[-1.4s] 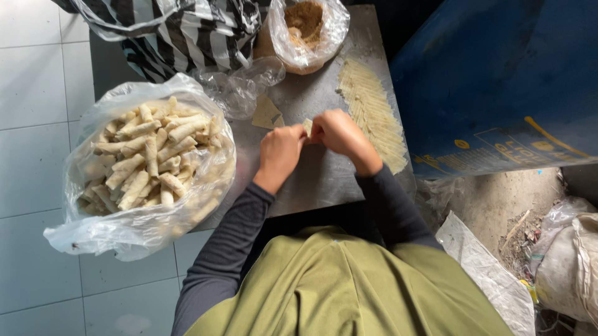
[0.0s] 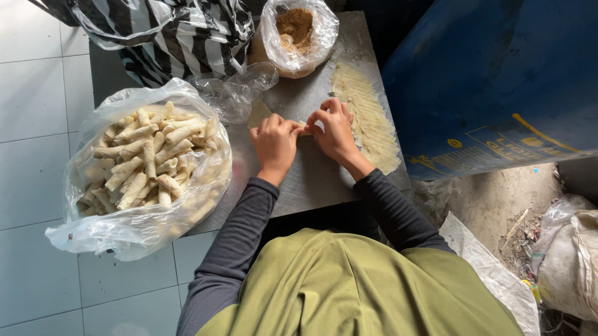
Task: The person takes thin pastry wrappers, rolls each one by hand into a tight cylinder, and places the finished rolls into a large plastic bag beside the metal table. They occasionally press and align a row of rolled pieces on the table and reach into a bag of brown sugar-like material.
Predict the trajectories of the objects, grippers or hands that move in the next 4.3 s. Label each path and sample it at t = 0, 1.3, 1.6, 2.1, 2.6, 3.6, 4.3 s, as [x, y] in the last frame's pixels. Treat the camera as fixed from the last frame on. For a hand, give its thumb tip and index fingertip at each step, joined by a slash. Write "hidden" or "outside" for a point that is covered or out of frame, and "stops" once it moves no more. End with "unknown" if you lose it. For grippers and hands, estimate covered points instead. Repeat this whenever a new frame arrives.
thin pastry wrapper: [303, 128] [173, 110] stops
thin pastry wrapper: hidden hidden hidden [379, 162] [385, 152] [309, 134] [308, 133]
left hand: [301, 130]/[297, 129] [303, 157]/[297, 144] [333, 168]/[333, 158] [370, 168]/[364, 162] [364, 158]/[363, 153] [297, 137]/[290, 134] [297, 137]/[290, 134]
right hand: [308, 129]/[311, 125] [166, 133]/[169, 122] [362, 123]/[370, 116] [394, 161]/[399, 157] [398, 147]/[402, 142] [295, 61]/[290, 40] [287, 43]/[289, 36]

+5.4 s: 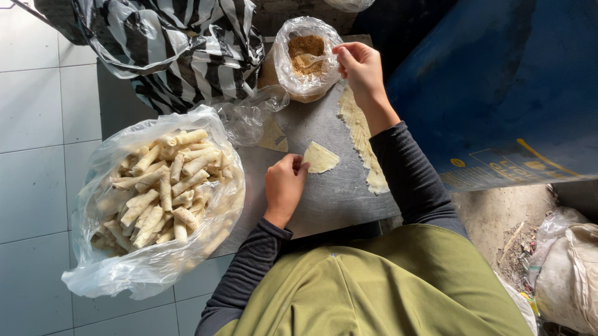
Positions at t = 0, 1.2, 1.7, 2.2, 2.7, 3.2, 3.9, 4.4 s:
small clear plastic spoon: [320, 59] [335, 166] [300, 56] stops
left hand: [308, 163]/[301, 160] [304, 157]/[303, 160] [313, 163]/[308, 160] [314, 160]/[310, 159] [312, 173]/[313, 165] [312, 166]/[311, 163] [313, 160]/[310, 159] [314, 159]/[310, 157]
right hand: [338, 48]/[332, 50] [361, 177]/[353, 174] [329, 84]/[335, 63] [335, 161]/[339, 157] [323, 169]/[321, 156] [322, 172]/[320, 163] [321, 163]/[323, 161] [320, 159]/[324, 154]

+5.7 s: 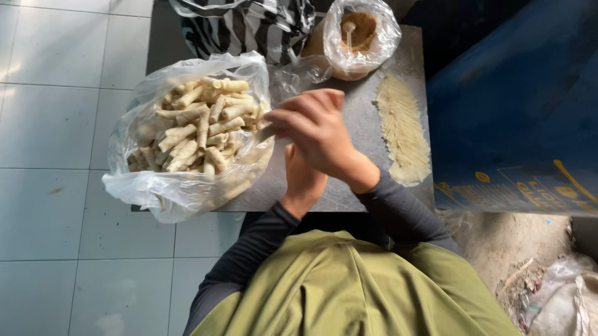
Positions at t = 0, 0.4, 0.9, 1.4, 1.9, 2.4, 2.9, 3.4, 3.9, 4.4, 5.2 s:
thin pastry wrapper: [265, 133] [223, 149] [242, 160] hidden hidden hidden hidden hidden hidden hidden hidden
thin pastry wrapper: hidden hidden hidden hidden [413, 173] [415, 165] [413, 137] [366, 119] [354, 136] stops
small clear plastic spoon: [349, 34] [349, 34] [349, 34] [349, 34] [349, 34] [349, 34] [349, 34] [349, 34] [349, 34] [348, 34] [365, 30]
left hand: [327, 150]/[324, 139] [227, 190]/[233, 169] [230, 201]/[244, 187] [362, 189]/[372, 177] [403, 174]/[400, 165] [404, 171]/[403, 154] [392, 147]/[396, 151] [357, 119]/[362, 123] [342, 138]/[331, 131] [348, 135]/[340, 128] [344, 137]/[339, 127]
right hand: [284, 131]/[277, 116] [227, 144]/[229, 136] [241, 150]/[245, 143] [411, 147]/[417, 134] [425, 171]/[432, 168] [424, 169]/[431, 169] [421, 136]/[427, 126] [376, 119]/[381, 109] [378, 113]/[382, 105] [355, 50]/[348, 38] [375, 8]/[378, 9]

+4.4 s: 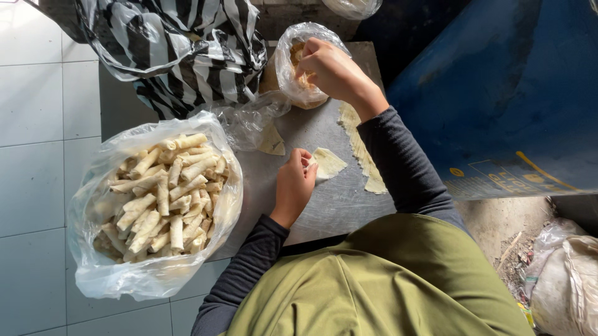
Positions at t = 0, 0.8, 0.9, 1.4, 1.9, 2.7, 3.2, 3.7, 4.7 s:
small clear plastic spoon: [301, 63] [316, 58] [315, 61] [336, 72] [333, 167] [298, 71] stops
left hand: [317, 164]/[308, 158] [314, 166]/[307, 156] [312, 166]/[307, 157] [311, 167]/[306, 160] [311, 166]/[306, 160] [316, 168]/[314, 160] [322, 174]/[322, 171] [316, 177]/[320, 173] [317, 164]/[315, 161]
right hand: [309, 83]/[299, 72] [320, 41]/[323, 42] [321, 43]/[324, 45] [367, 60]/[359, 67] [354, 165]/[351, 163] [336, 100]/[343, 86] [338, 168]/[343, 163] [330, 174]/[333, 164] [322, 168]/[329, 165]

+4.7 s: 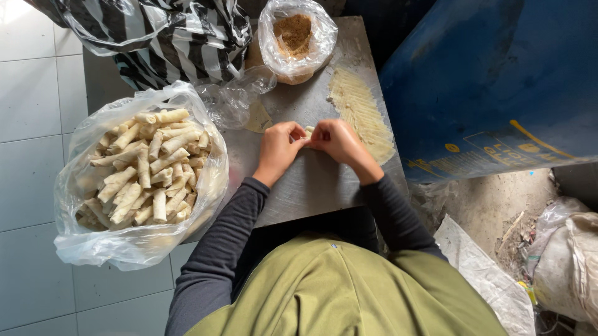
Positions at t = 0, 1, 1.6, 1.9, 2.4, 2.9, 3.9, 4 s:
thin pastry wrapper: [308, 134] [310, 133] [310, 145] [308, 132] [194, 136] hidden hidden hidden
thin pastry wrapper: hidden hidden hidden hidden [369, 160] [377, 159] [332, 135] [323, 139]
left hand: [305, 140]/[303, 138] [307, 134]/[302, 134] [307, 148]/[302, 147] [305, 119]/[298, 115] [199, 146]/[186, 154] [226, 193]/[212, 194] [327, 145]/[327, 142] [318, 142]/[318, 141]
right hand: [311, 144]/[317, 141] [312, 135]/[316, 132] [317, 145]/[321, 142] [314, 112]/[320, 106] [385, 135]/[387, 132] [373, 167]/[378, 151] [345, 128]/[343, 122] [339, 123]/[335, 119]

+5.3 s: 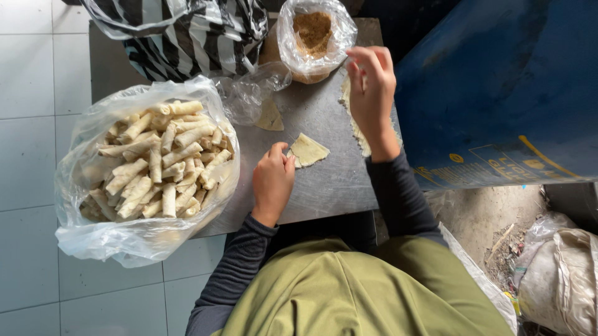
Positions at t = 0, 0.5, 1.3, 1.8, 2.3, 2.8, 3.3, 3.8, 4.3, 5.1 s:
small clear plastic spoon: hidden hidden hidden hidden [318, 40] [338, 71] [318, 152] [355, 99] [301, 40] [301, 40]
left hand: [293, 158]/[285, 146] [291, 159]/[286, 147] [292, 156]/[289, 147] [293, 157]/[290, 147] [292, 156]/[288, 144] [291, 155]/[286, 143] [295, 154]/[288, 143] [298, 154]/[295, 145] [305, 158]/[301, 151] [301, 159]/[300, 155]
right hand: [344, 68]/[345, 58] [302, 42]/[297, 32] outside outside [340, 26]/[331, 31] [372, 66]/[362, 67] [342, 151]/[335, 149] [386, 108]/[379, 107] [325, 147]/[332, 137] [309, 161]/[307, 154]

